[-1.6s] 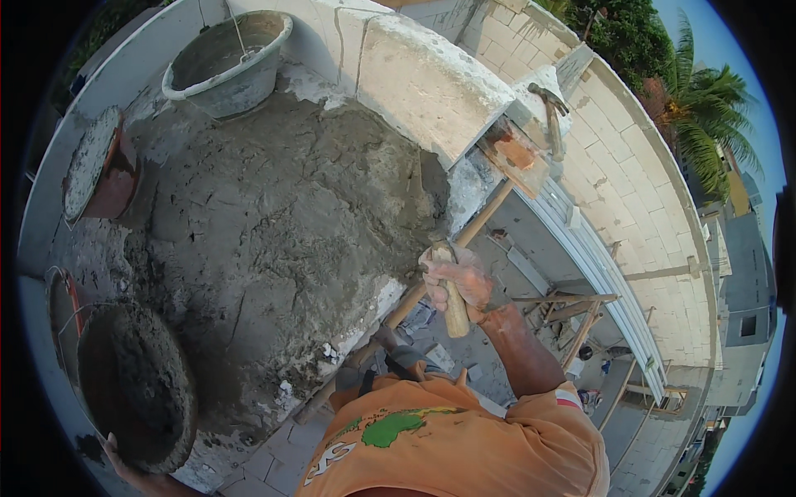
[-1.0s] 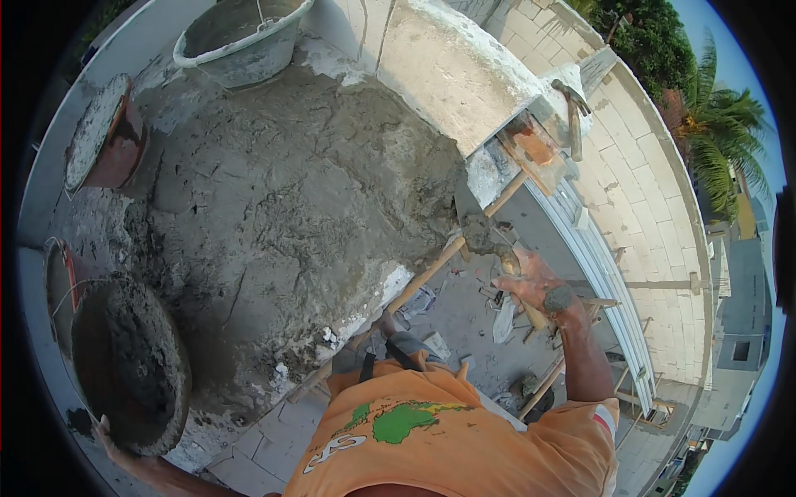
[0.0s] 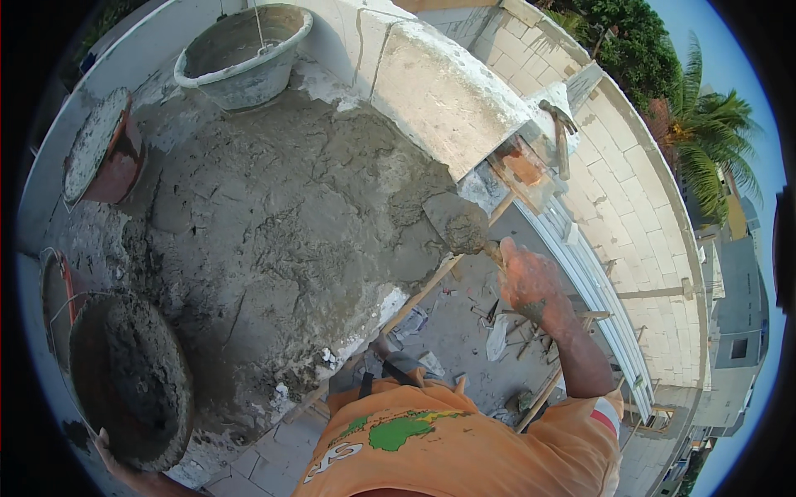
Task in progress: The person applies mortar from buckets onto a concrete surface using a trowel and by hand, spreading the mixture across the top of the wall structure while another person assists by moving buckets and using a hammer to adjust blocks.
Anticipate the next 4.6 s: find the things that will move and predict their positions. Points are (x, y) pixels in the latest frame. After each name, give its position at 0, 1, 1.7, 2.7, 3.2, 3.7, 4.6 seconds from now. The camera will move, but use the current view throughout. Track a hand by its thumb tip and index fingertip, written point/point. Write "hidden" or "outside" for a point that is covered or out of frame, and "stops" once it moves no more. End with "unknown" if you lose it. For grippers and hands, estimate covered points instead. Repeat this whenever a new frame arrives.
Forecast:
wooden-handled trowel: (468, 232) (481, 242) (443, 232) (396, 282) (373, 225) (442, 229) (445, 227)
right hand: (511, 272)/(515, 257) (515, 283)/(523, 258) (474, 268)/(483, 243) (439, 321)/(446, 290) (424, 256)/(426, 241) (477, 267)/(487, 243) (469, 280)/(489, 254)

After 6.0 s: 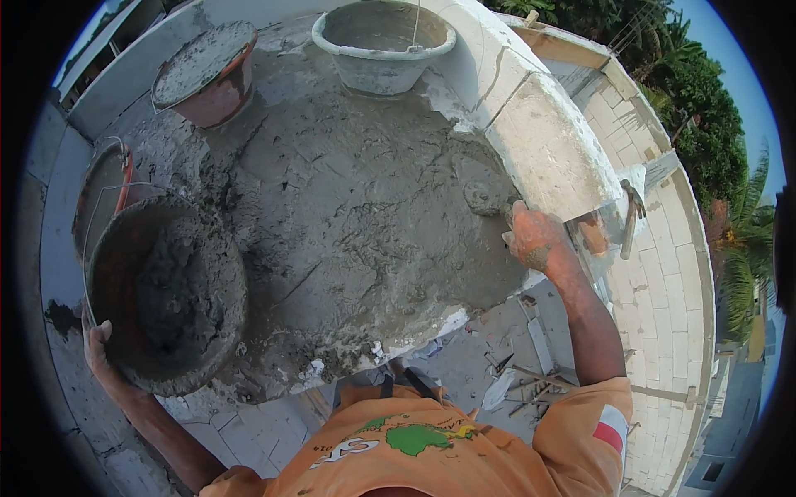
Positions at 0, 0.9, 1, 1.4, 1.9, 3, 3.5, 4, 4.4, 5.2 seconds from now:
wooden-handled trowel: (486, 199) (452, 154) (457, 155) (455, 155) (480, 173) (225, 230) (190, 293) (187, 304) (358, 284) (418, 302)
dark mortar-coated bucket: (167, 294) (162, 300) (164, 299) (161, 303) (159, 303) (162, 310) (154, 315) (167, 296) stops
left hand: (97, 325)/(99, 301) (97, 325)/(95, 292) (97, 326)/(94, 293) (100, 332)/(94, 297) (97, 333)/(100, 309) (113, 331)/(97, 290) (117, 328)/(99, 285) (109, 313)/(96, 281) (103, 330)/(99, 308) (98, 331)/(95, 303)
right hand: (514, 240)/(523, 228) (479, 176)/(486, 170) (485, 176)/(490, 171) (486, 186)/(493, 174) (497, 202)/(509, 203) (304, 228)/(283, 202) (228, 277)/(222, 268) (240, 285)/(236, 261) (442, 312)/(417, 267) (490, 297)/(470, 280)

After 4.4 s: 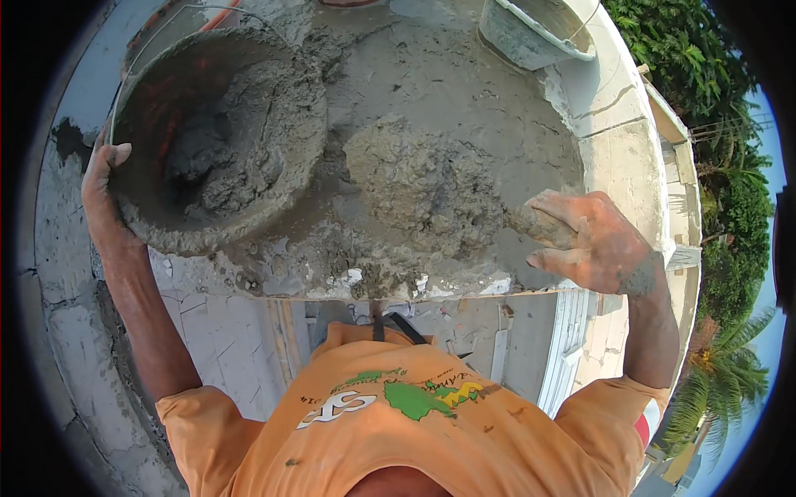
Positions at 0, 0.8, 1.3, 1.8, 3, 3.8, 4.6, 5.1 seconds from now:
wooden-handled trowel: (466, 205) (477, 254) (484, 264) (476, 272) (555, 243) (578, 175) (576, 172) (491, 115)
dark mortar-coated bucket: (218, 140) (214, 141) (212, 139) (204, 140) (211, 137) (219, 136) (226, 136) (230, 123)
left hand: (122, 145)/(127, 121) (115, 142)/(126, 113) (113, 128)/(130, 113) (104, 140)/(118, 127) (110, 139)/(123, 116) (121, 134)/(128, 102) (125, 131)/(130, 99) (152, 118)/(155, 68)
right hand: (538, 265)/(529, 216) (541, 279)/(535, 255) (536, 312)/(545, 281) (492, 337)/(508, 299) (558, 285)/(575, 265) (573, 194)/(576, 207) (576, 193)/(577, 202) (516, 171)/(525, 129)

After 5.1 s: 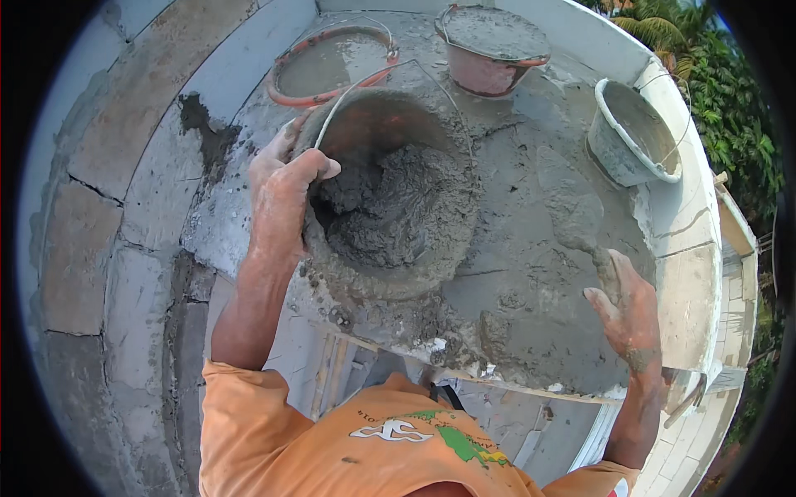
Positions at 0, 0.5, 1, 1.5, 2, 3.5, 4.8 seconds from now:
wooden-handled trowel: (585, 236) (416, 171) (389, 220) (501, 247) (616, 285) (517, 260) (472, 203)
dark mortar-coated bucket: (388, 194) (384, 190) (391, 188) (367, 192) (376, 192) (271, 221) (207, 227)
left hand: (326, 163)/(325, 113) (337, 155)/(336, 109) (334, 153)/(336, 107) (290, 157)/(293, 121) (295, 162)/(296, 123) (193, 233)/(179, 197) (152, 241)/(139, 225)
right hand: (593, 288)/(608, 252) (459, 189)/(460, 180) (444, 238)/(432, 215) (543, 315)/(547, 272) (616, 337)/(628, 314) (544, 300)/(549, 266) (509, 241)/(510, 210)

